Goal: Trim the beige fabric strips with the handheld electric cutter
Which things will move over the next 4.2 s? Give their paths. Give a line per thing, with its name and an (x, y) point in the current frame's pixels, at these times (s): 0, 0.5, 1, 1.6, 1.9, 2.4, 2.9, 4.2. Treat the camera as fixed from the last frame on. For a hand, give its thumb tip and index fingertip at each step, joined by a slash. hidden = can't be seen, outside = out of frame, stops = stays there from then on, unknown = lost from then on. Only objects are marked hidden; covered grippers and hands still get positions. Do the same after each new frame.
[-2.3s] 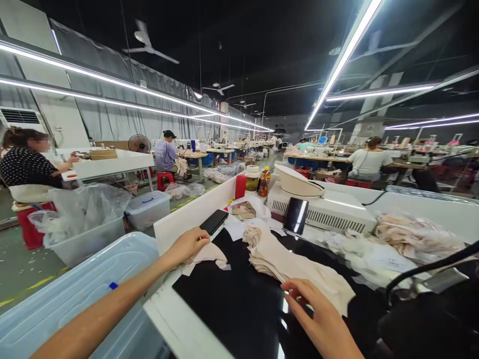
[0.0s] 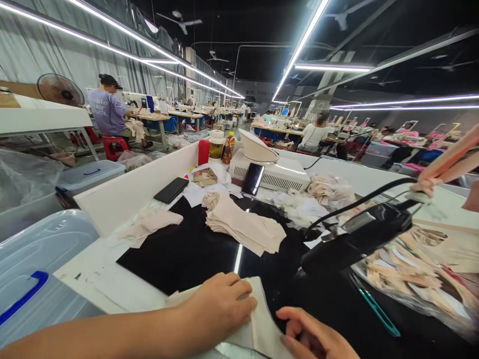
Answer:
beige fabric piece: (243, 319) (223, 325) (219, 325) stops
black handheld electric cutter: (358, 240) (391, 257) (305, 215) (295, 203) (295, 201) (295, 202) stops
left hand: (250, 317)/(250, 308) (272, 335)/(268, 305) (274, 339)/(268, 304) (271, 336)/(264, 304) (271, 336)/(264, 304) (271, 343)/(264, 308) stops

